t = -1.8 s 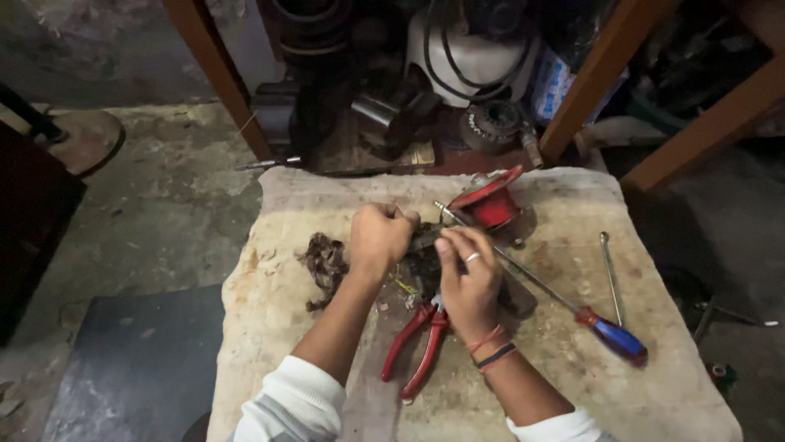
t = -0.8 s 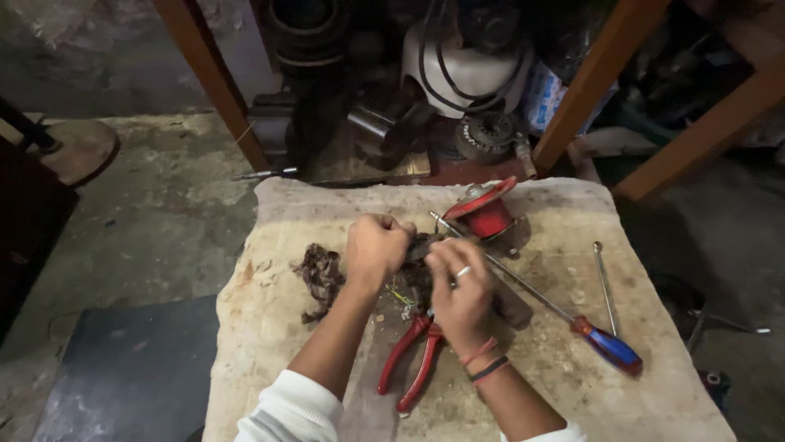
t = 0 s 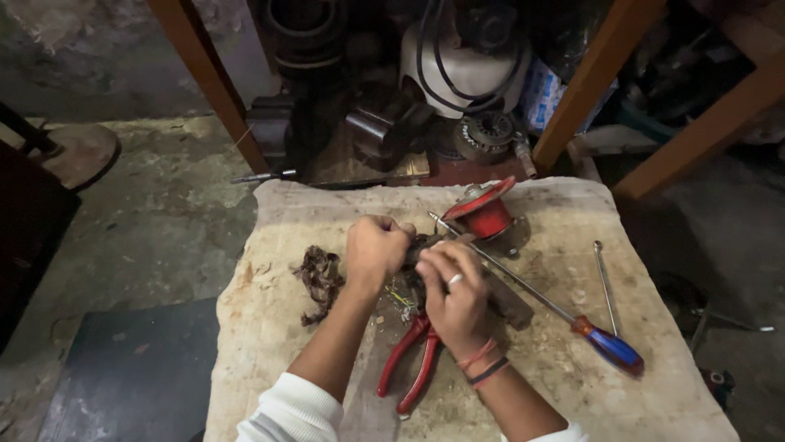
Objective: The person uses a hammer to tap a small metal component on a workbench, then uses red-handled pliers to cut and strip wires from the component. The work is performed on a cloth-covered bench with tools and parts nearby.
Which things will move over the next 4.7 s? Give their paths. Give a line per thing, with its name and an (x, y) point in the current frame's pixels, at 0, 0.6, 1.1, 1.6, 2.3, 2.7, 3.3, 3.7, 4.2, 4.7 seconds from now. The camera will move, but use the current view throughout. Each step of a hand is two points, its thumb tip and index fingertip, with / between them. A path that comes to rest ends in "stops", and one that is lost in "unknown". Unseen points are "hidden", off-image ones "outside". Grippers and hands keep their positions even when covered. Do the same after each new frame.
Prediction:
right hand: (424, 261)/(428, 251) (435, 255)/(437, 246) (418, 267)/(422, 254) (424, 262)/(428, 253) (446, 246)/(448, 238) (429, 259)/(433, 252) (435, 254)/(439, 247) (435, 255)/(437, 245) (445, 250)/(446, 242) (443, 251)/(445, 243)

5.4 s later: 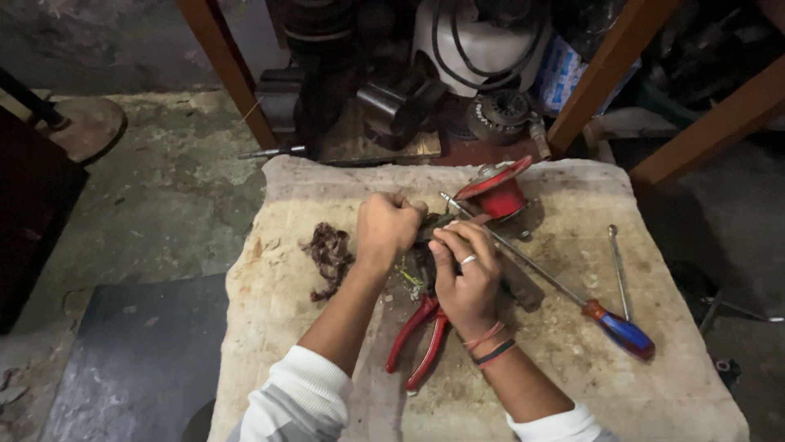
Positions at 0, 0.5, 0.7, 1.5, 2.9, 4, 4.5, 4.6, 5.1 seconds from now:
right hand: (435, 239)/(441, 231) (448, 232)/(450, 225) (457, 228)/(458, 222) (456, 230)/(457, 224) (455, 227)/(457, 221) (451, 228)/(454, 220) (452, 226)/(455, 220) (434, 238)/(438, 229) (441, 233)/(445, 224)

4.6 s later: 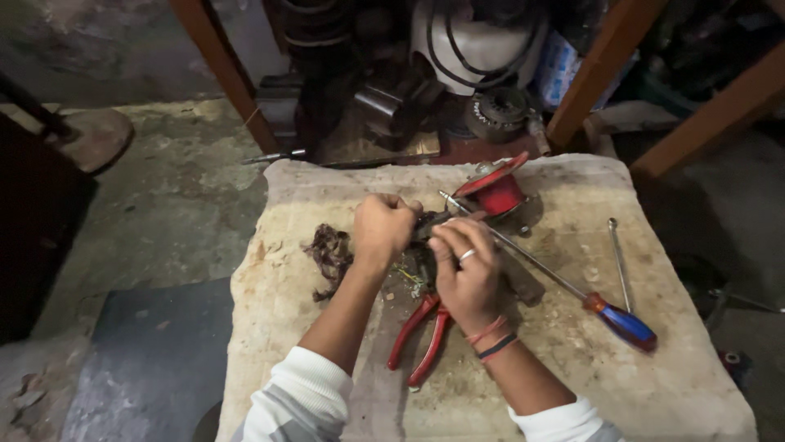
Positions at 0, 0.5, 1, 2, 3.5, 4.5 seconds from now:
left hand: (418, 204)/(406, 221) (415, 206)/(404, 220) (396, 206)/(397, 211) (418, 249)/(404, 233) stops

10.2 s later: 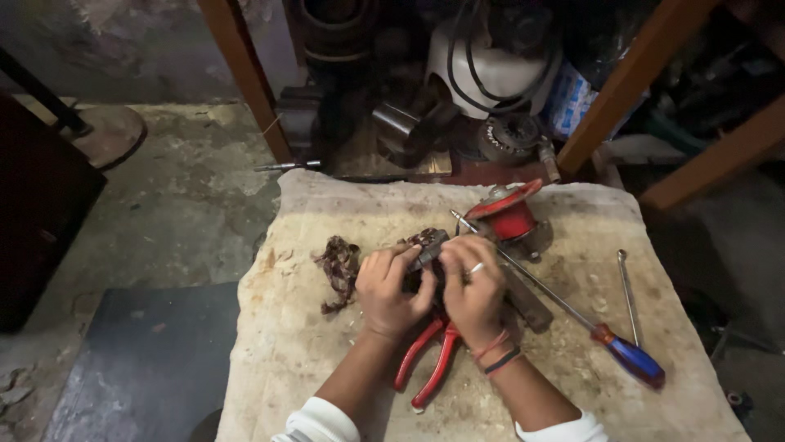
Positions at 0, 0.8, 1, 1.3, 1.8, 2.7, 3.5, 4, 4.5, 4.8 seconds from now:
dark metal motor part with windings: (426, 257) (424, 257) (422, 256) (424, 256) (433, 260) (437, 260) (443, 259) (440, 261) stops
reddish-brown sandpaper strip: hidden hidden (475, 234) (482, 235) (487, 234) hidden hidden (573, 324) stops
small wooden-handled hammer: hidden hidden hidden hidden hidden hidden (507, 335) (520, 331) (500, 244) (489, 235)
left hand: (426, 267)/(416, 247) (428, 271)/(415, 248) (423, 276)/(403, 254) (431, 271)/(405, 252) (422, 267)/(415, 240) (441, 273)/(425, 241) (447, 271)/(424, 236) (446, 269)/(421, 243) stops
right hand: (448, 252)/(448, 248) (442, 257)/(444, 250) (437, 261)/(439, 254) (446, 256)/(448, 251) (452, 254)/(455, 248) (459, 254)/(461, 247) (540, 326)/(552, 315) (531, 353)/(538, 346) (522, 269)/(504, 242) (506, 249)/(479, 224)

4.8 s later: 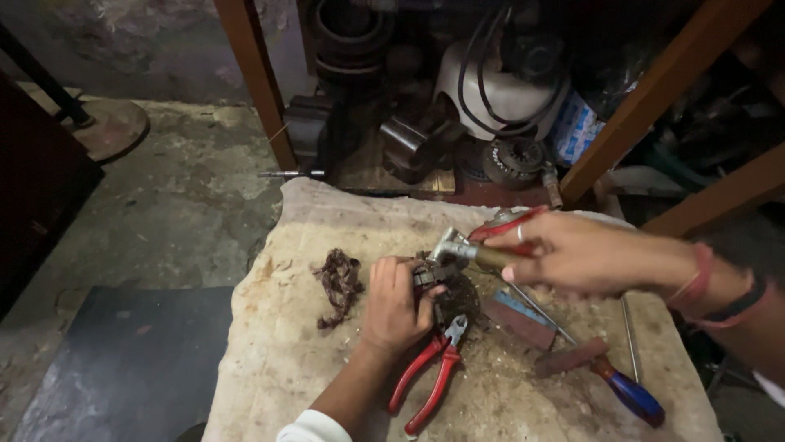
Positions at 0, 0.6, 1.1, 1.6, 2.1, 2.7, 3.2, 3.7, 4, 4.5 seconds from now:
small wooden-handled hammer: (491, 257) (491, 257) (488, 254) (483, 233) (474, 212) (478, 240) (480, 243) (519, 217) (554, 281) (541, 302)
left hand: (439, 286)/(418, 262) (439, 286)/(422, 262) (440, 286)/(421, 261) (440, 284)/(420, 260) (442, 284)/(423, 261) (443, 285)/(424, 262) (443, 286)/(426, 262) (449, 287)/(432, 257) (437, 306)/(443, 277) (430, 303)/(438, 278)
right hand: (507, 273)/(480, 245) (508, 271)/(489, 240) (508, 274)/(484, 237) (501, 252)/(478, 224) (502, 243)/(475, 216) (503, 261)/(473, 232) (499, 255)/(479, 220) (539, 265)/(540, 255) (552, 333)/(567, 294) (552, 351)/(551, 311)

